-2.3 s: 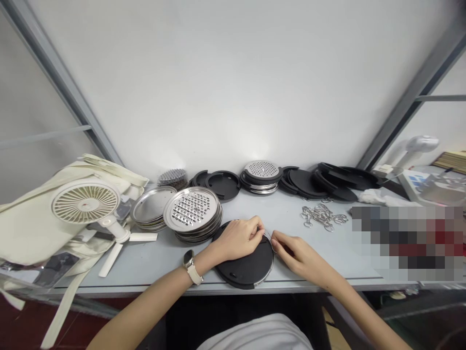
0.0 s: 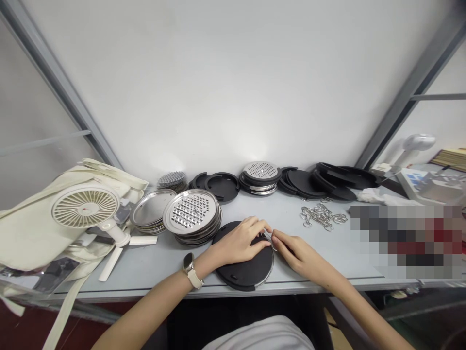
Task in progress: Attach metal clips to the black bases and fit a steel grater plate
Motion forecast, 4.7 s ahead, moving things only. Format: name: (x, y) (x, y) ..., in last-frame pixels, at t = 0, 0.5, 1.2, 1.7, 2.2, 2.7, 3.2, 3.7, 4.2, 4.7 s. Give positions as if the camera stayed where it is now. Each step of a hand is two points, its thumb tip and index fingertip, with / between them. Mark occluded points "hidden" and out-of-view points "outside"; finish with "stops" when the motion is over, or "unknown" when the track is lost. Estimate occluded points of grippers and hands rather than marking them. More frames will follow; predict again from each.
right hand: (273, 239)/(273, 249) (273, 239)/(278, 251) (272, 238)/(278, 252) (273, 239)/(280, 252) (274, 237)/(283, 251) (271, 239)/(275, 252) (273, 244)/(279, 254) (273, 242)/(282, 254) (271, 239)/(275, 251) (272, 241)/(278, 253)

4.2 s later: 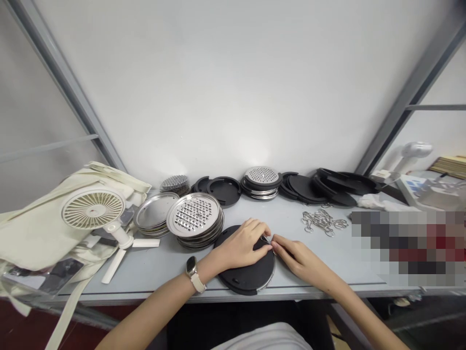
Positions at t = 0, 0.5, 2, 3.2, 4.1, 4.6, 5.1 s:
left hand: (271, 246)/(271, 241) (272, 247)/(271, 241) (272, 248)/(273, 241) (271, 248)/(276, 241) (266, 237)/(271, 240) (264, 235)/(267, 239) (271, 241)/(267, 241)

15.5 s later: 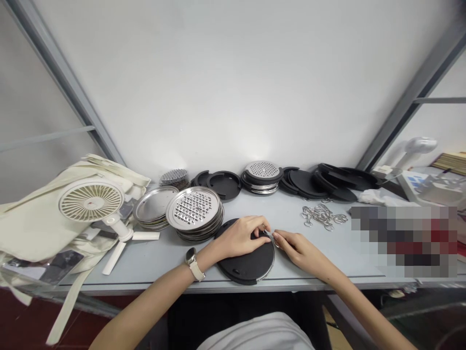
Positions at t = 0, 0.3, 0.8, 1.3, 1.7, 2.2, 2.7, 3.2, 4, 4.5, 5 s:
small silver metal clip: (270, 235) (271, 235) (271, 235) (271, 234) (271, 234) (270, 235) (270, 235) (270, 234) (271, 235) (271, 234) (280, 234)
left hand: (270, 241)/(271, 234) (270, 241)/(272, 234) (268, 240)/(271, 233) (266, 240)/(272, 232) (266, 240)/(272, 232) (266, 240)/(273, 233) (266, 240)/(273, 233) (265, 239)/(272, 234) (266, 240)/(273, 233) (266, 241)/(273, 230) (265, 241)/(270, 223)

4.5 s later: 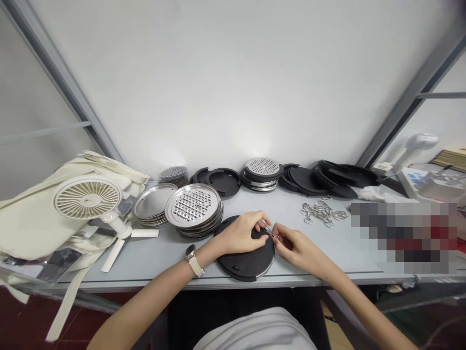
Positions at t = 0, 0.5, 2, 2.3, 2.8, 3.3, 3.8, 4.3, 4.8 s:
right hand: (273, 240)/(279, 246) (277, 233)/(282, 241) (273, 234)/(283, 247) (272, 235)/(283, 248) (275, 231)/(285, 245) (272, 233)/(281, 247) (272, 235)/(284, 246) (272, 234)/(281, 247) (271, 231)/(280, 247)

